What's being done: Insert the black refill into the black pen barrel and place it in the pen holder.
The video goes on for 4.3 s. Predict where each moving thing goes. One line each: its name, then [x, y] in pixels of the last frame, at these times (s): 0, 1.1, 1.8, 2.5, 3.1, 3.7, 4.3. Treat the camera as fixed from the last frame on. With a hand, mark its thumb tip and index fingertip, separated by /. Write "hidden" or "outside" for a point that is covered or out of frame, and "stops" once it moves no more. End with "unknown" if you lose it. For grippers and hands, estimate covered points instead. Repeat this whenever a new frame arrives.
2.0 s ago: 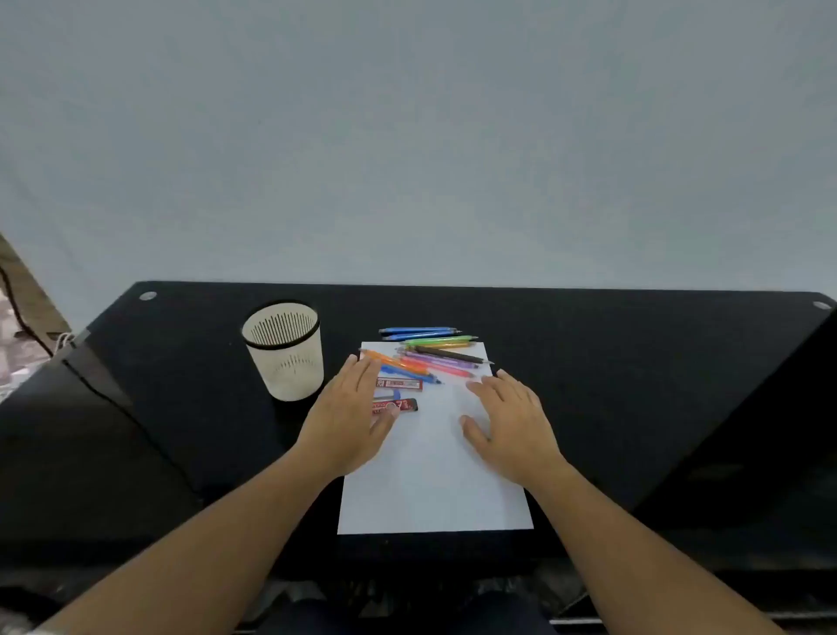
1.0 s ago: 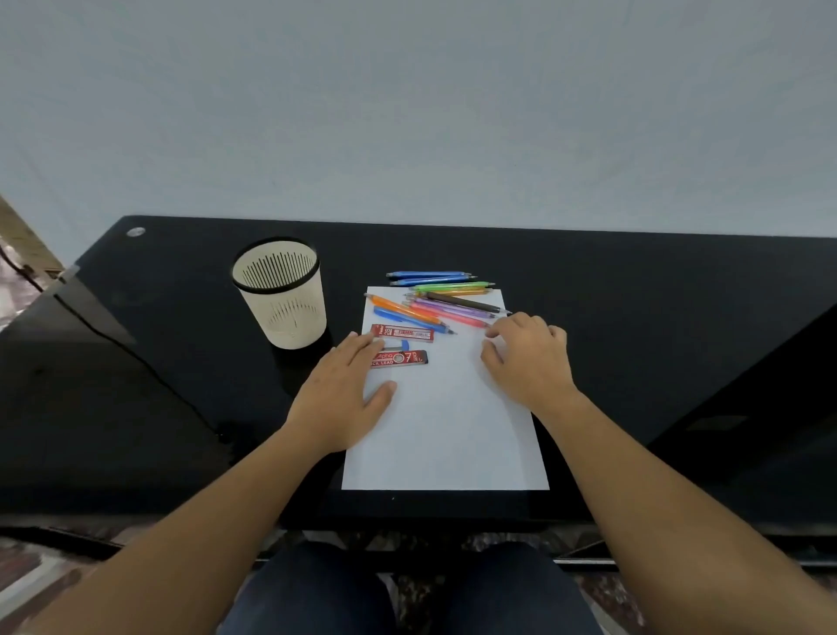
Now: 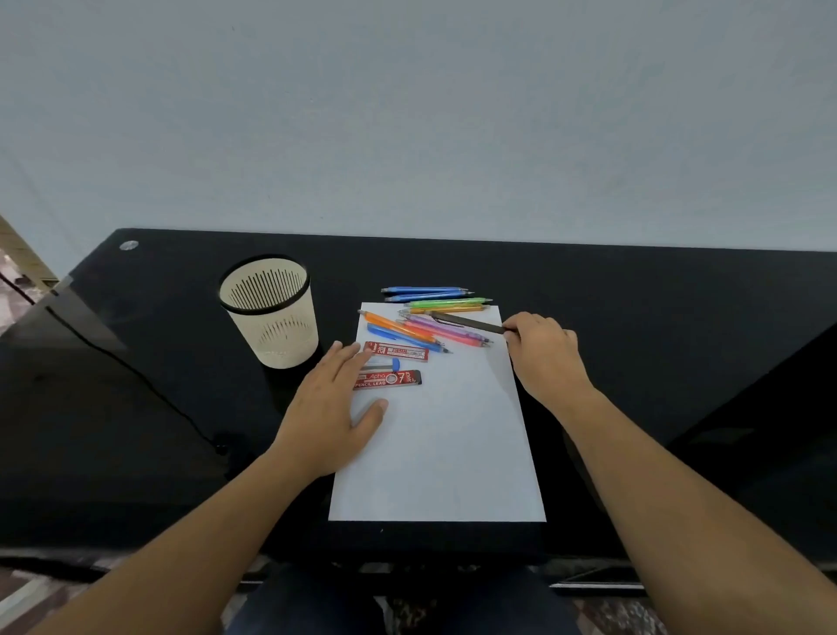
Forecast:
black mechanical pencil: [468, 322] [465, 415] [443, 424] [425, 419] [410, 417] [397, 409] [399, 409]
small gray pencil end cap: hidden hidden hidden hidden [451, 419] [482, 416] [482, 416]
left hand: [385, 396]/[367, 343] [389, 415]/[391, 386] [380, 413]/[380, 384] [422, 415]/[428, 394] [390, 424]/[394, 405] [380, 416]/[383, 402] [381, 420]/[385, 400]
right hand: [508, 327]/[505, 322] [485, 423]/[481, 410] [482, 407]/[457, 385] [445, 420]/[438, 401] [452, 422]/[444, 406] [497, 402]/[481, 386] [466, 421]/[459, 395]

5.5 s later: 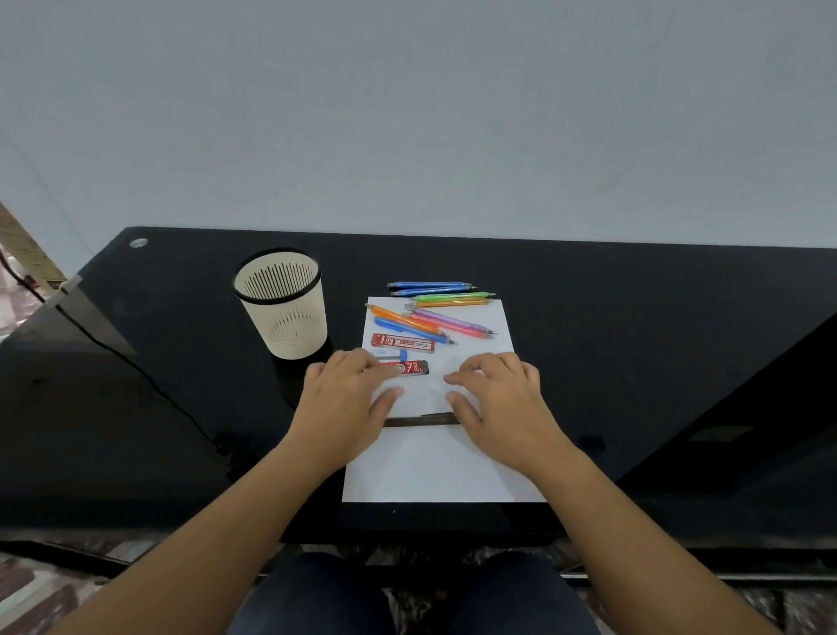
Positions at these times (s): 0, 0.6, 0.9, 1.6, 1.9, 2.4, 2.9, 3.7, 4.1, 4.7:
red pencil lead case with black cap: [405, 368] [402, 368] [413, 370] [426, 370] [423, 376] [416, 366] [416, 373] stops
left hand: [400, 385]/[400, 361] [398, 369]/[398, 341] [406, 369]/[404, 341] [407, 395]/[403, 360] [404, 396]/[403, 362] [395, 383]/[398, 346] [386, 383]/[412, 326] [371, 383]/[414, 323] [366, 387]/[402, 343] [374, 387]/[396, 350]
right hand: [447, 389]/[441, 368] [437, 413]/[434, 398] [438, 383]/[436, 343] [449, 383]/[442, 349] [451, 385]/[438, 359] [447, 387]/[450, 367] [442, 382]/[440, 374] [445, 384]/[441, 370] [445, 388]/[437, 369] [432, 383]/[437, 382]

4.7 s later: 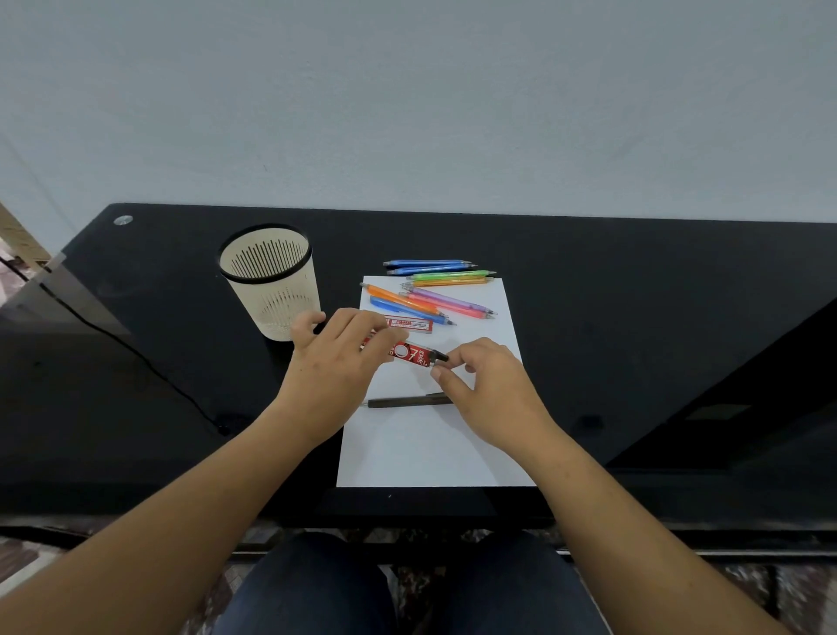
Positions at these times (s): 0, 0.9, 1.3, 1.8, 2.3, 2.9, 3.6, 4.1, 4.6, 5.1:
black mechanical pencil: [412, 401] [412, 401] [412, 401] [432, 398] [412, 374] [397, 368] [401, 372] [402, 372] [389, 355] [394, 359]
thin pencil lead refill: hidden [449, 364] [444, 363] [453, 369] [483, 366] [460, 367] [461, 375] [459, 378] [445, 327] hidden
left hand: [369, 369]/[391, 332] [391, 356]/[394, 328] [419, 356]/[423, 344] [434, 385]/[425, 355] [396, 370]/[405, 361] [381, 370]/[387, 355] [378, 381]/[385, 365] [379, 384]/[388, 367] [377, 361]/[377, 352] [374, 373]/[377, 360]
right hand: [429, 365]/[435, 364] [470, 364]/[470, 365] [460, 365]/[461, 344] [464, 372]/[463, 362] [506, 371]/[506, 369] [483, 372]/[485, 367] [485, 397]/[486, 382] [482, 394]/[482, 382] [489, 370]/[499, 293] [497, 376]/[492, 362]

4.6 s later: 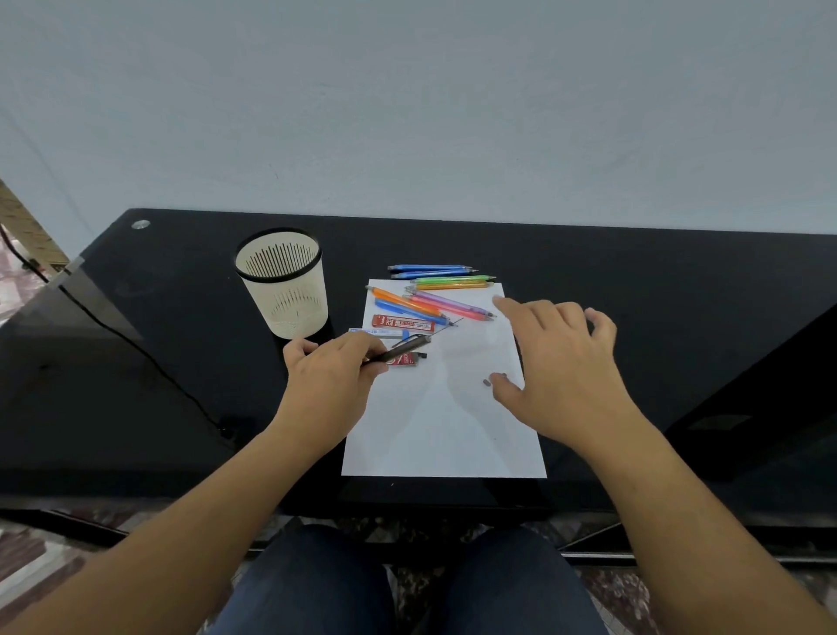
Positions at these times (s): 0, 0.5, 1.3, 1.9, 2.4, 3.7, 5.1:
black mechanical pencil: [392, 351] [398, 355] [408, 366] [411, 376] [405, 370] [407, 369] [415, 376]
small gray pencil end cap: [487, 382] [487, 382] hidden hidden hidden [468, 376] [457, 378]
left hand: [381, 357]/[381, 349] [378, 368]/[381, 356] [382, 375]/[389, 357] [382, 384]/[393, 366] [385, 363]/[390, 346] [390, 363]/[393, 346] [391, 381]/[398, 367]
right hand: [487, 365]/[496, 293] [495, 373]/[490, 361] [454, 366]/[458, 358] [461, 392]/[457, 373] [495, 369]/[486, 350] [471, 376]/[460, 360] [458, 379]/[458, 371]

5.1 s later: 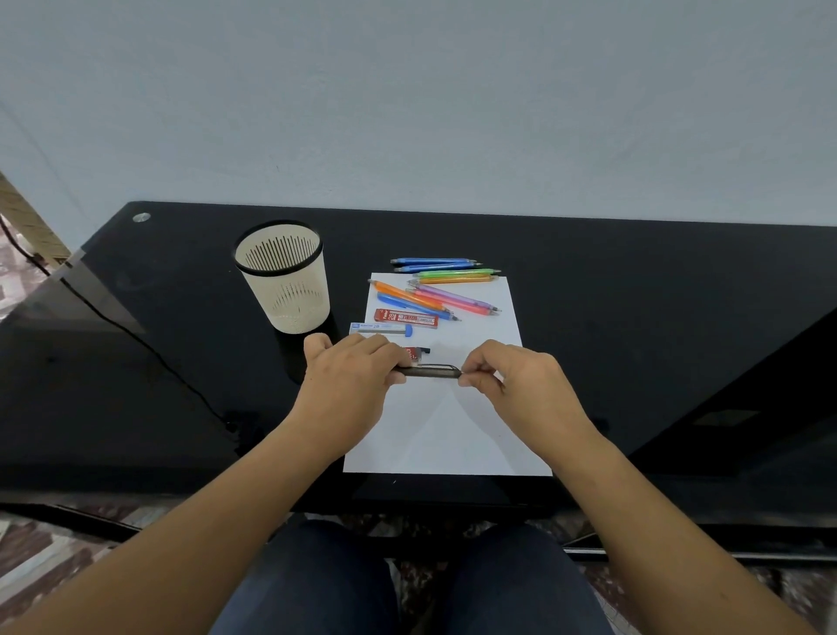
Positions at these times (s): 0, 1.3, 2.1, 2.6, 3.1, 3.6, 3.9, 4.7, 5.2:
black mechanical pencil: [418, 372] [465, 346] [480, 307] [476, 293] [473, 299] [474, 305] [472, 306] [480, 310] [460, 267]
small gray pencil end cap: [462, 374] [498, 300] [501, 248] [497, 230] [493, 237] [492, 240] [490, 242] [501, 247] [497, 222]
left hand: [394, 376]/[401, 363] [423, 379]/[418, 351] [382, 381]/[388, 367] [382, 382]/[389, 369] [383, 380]/[389, 367] [383, 381]/[389, 368] [385, 380]/[389, 366] [393, 384]/[394, 365] [346, 368]/[349, 353]
right hand: [462, 375]/[462, 366] [469, 323]/[495, 289] [480, 274]/[500, 235] [482, 251]/[497, 217] [478, 256]/[493, 224] [477, 260]/[494, 225] [474, 266]/[492, 230] [483, 269]/[501, 234] [472, 242]/[493, 205]

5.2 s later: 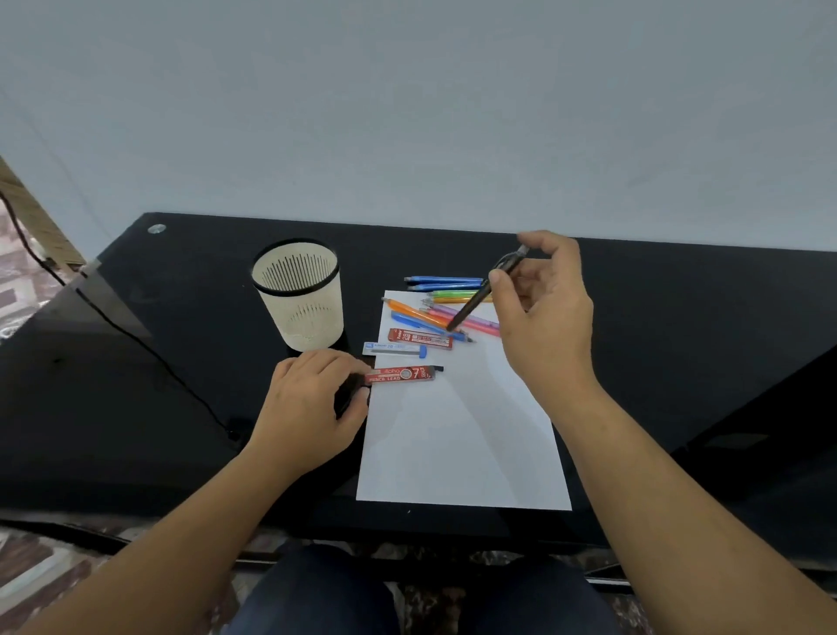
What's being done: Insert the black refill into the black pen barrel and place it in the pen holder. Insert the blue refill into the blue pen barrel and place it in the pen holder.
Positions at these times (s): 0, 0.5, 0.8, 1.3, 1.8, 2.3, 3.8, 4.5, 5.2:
black mechanical pencil: [481, 293] [352, 240] [315, 257] [322, 276] stops
blue mechanical pencil: [445, 279] [445, 279] [445, 279] [445, 279] [445, 279] [445, 279] [445, 279] [442, 265] [464, 372]
left hand: [362, 391]/[364, 375] [275, 352]/[279, 340] [263, 333]/[256, 297] [255, 311]/[249, 281] [270, 306]/[256, 276] [391, 341]/[391, 317] [413, 272]/[414, 259] [409, 264]/[408, 260] [421, 360]/[421, 345]
right hand: [495, 270]/[518, 233] [369, 228]/[395, 209] [325, 237]/[341, 215] [318, 254]/[327, 242] [342, 257]/[350, 244] [470, 318]/[475, 309] [485, 263]/[483, 263] [466, 265]/[464, 265] [502, 366]/[495, 365]

